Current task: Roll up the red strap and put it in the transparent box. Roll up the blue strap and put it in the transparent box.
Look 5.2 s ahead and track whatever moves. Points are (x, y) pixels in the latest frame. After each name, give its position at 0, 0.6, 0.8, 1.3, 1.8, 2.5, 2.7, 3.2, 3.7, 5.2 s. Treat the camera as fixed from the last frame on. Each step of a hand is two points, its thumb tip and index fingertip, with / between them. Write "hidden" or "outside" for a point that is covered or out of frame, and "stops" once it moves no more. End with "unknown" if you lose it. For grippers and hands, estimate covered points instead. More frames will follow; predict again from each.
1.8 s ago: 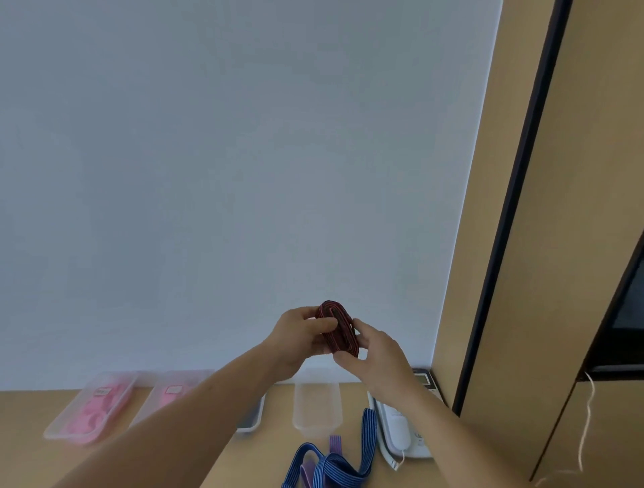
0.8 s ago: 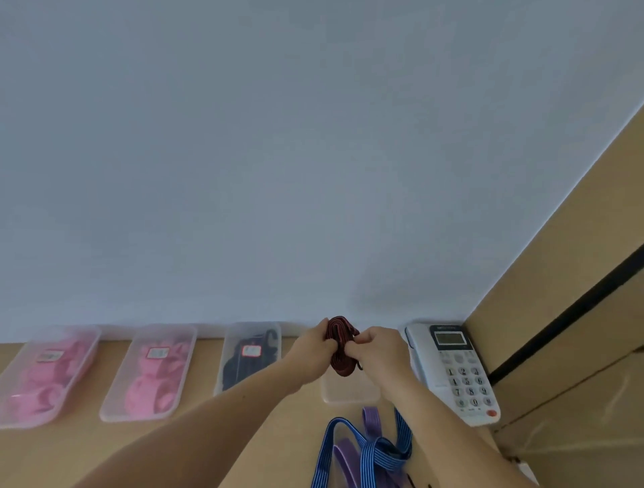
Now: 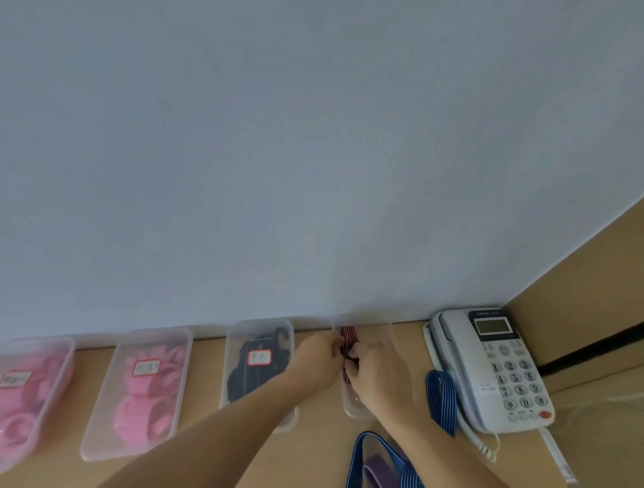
blue striped strap: (402, 453) (402, 453) (402, 453) (402, 453) (402, 453) (430, 486) outside outside outside (558, 443)
left hand: (336, 347)/(342, 355) (345, 351)/(358, 331) (347, 347)/(355, 327) (345, 350)/(347, 320) (383, 402)/(380, 386) outside outside outside outside outside
right hand: (346, 351)/(347, 354) (351, 351)/(350, 345) (351, 352)/(349, 346) (367, 346)/(359, 339) (414, 411)/(401, 402) (478, 467)/(458, 452) (587, 433)/(558, 421) outside/(601, 440) outside outside

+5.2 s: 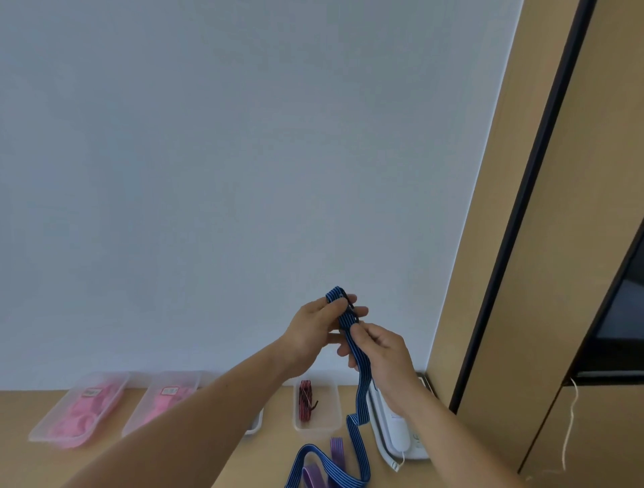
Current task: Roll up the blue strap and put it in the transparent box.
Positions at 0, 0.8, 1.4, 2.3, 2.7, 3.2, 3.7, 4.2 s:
blue striped strap: (360, 367) (377, 378) (370, 363) (375, 369) (365, 346) (369, 345) (367, 337) (362, 333)
left hand: (343, 302)/(355, 307) (338, 331)/(352, 318) (350, 312)/(366, 319) (332, 324)/(361, 307) (344, 304)/(360, 316) (340, 314)/(343, 324) (334, 317)/(344, 286) (352, 312)/(359, 311)
right hand: (354, 325)/(339, 335) (354, 315)/(345, 351) (357, 324)/(346, 338) (360, 310)/(346, 335) (357, 317)/(345, 337) (368, 306)/(347, 342) (360, 310)/(346, 329) (358, 318)/(352, 348)

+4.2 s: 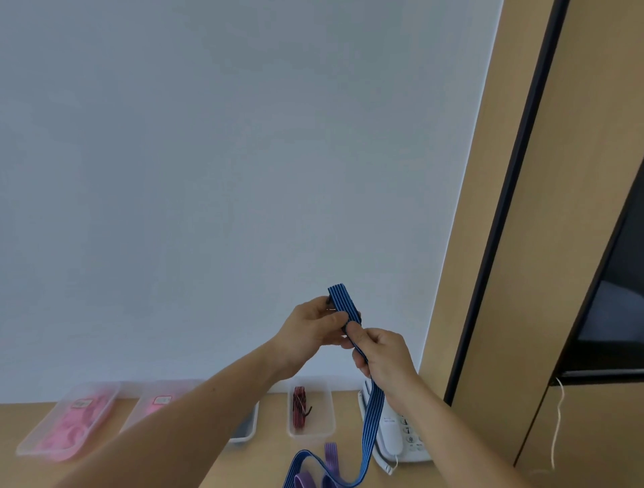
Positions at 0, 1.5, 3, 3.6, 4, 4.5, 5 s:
blue striped strap: (354, 337) (347, 337) (351, 339) (342, 324) (350, 330) (351, 356) (342, 345)
left hand: (343, 316)/(351, 315) (334, 307)/(340, 310) (330, 324)/(339, 305) (335, 306)/(345, 314) (341, 316)/(342, 299) (331, 343)/(343, 323) (339, 331)/(353, 350)
right hand: (349, 321)/(344, 351) (348, 316)/(337, 347) (355, 302)/(335, 342) (345, 317)/(340, 349) (357, 309)/(339, 346) (357, 326)/(333, 365) (346, 346)/(338, 369)

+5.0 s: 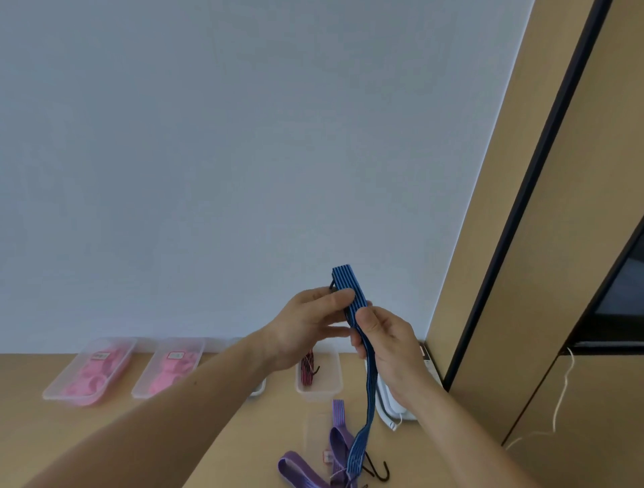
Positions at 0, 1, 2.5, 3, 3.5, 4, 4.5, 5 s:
blue striped strap: (353, 307) (357, 298) (362, 307) (353, 294) (351, 281) (365, 318) (349, 303) (341, 289)
left hand: (351, 292)/(364, 312) (361, 296)/(358, 288) (348, 306)/(358, 281) (336, 299)/(339, 253) (352, 281)/(352, 269) (350, 302)/(363, 274) (335, 275)/(356, 300) (346, 285)/(340, 261)
right hand: (358, 308)/(349, 331) (370, 297)/(347, 332) (376, 285)/(354, 322) (364, 285)/(351, 319) (366, 292)/(350, 326) (374, 281)/(340, 319) (348, 303)/(338, 312) (345, 327)/(343, 318)

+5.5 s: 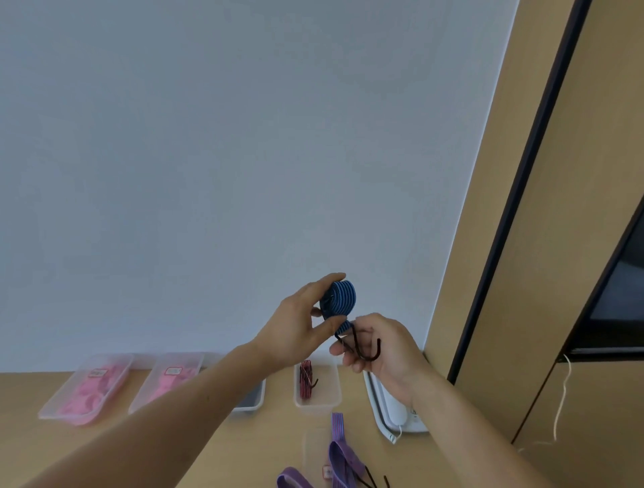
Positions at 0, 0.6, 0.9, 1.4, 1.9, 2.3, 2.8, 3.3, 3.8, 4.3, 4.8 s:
blue striped strap: (340, 305) (332, 321) (300, 324) (307, 336) (327, 353) (319, 352) (315, 351) (325, 371) (323, 377) stops
left hand: (342, 315)/(344, 272) (307, 326)/(330, 290) (293, 312)/(296, 298) (298, 326)/(301, 323) (318, 344)/(331, 339) (313, 341)/(324, 335) (305, 341)/(317, 330) (305, 370)/(314, 351) (306, 375)/(307, 380) (306, 374)/(312, 370) (308, 369)/(315, 358)
right hand: (353, 322)/(334, 336) (326, 320)/(318, 327) (296, 346)/(294, 326) (290, 354)/(309, 344) (331, 348)/(338, 350) (327, 336)/(329, 350) (312, 348)/(320, 344) (325, 365)/(328, 368) (327, 375)/(325, 373) (321, 374)/(324, 378) (323, 367)/(324, 371)

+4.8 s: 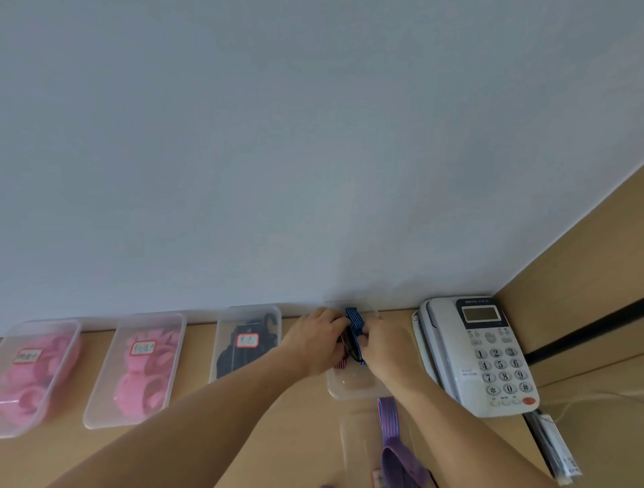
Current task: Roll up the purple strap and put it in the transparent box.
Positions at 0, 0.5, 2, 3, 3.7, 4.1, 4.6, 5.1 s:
purple strap: (397, 456) (397, 456) outside outside (485, 487) (483, 463) (488, 441) outside
left hand: (342, 338)/(350, 314) (338, 375)/(341, 343) (407, 386)/(412, 388) (474, 411)/(508, 419) (488, 398)/(513, 374) (464, 421)/(471, 415) (459, 378)/(445, 360) (411, 405)/(481, 345)
right hand: (362, 331)/(363, 334) (374, 363)/(371, 346) (474, 417)/(453, 388) (466, 466)/(462, 442) (527, 438)/(500, 487) (518, 436)/(517, 471) (513, 420)/(501, 483) (555, 457)/outside

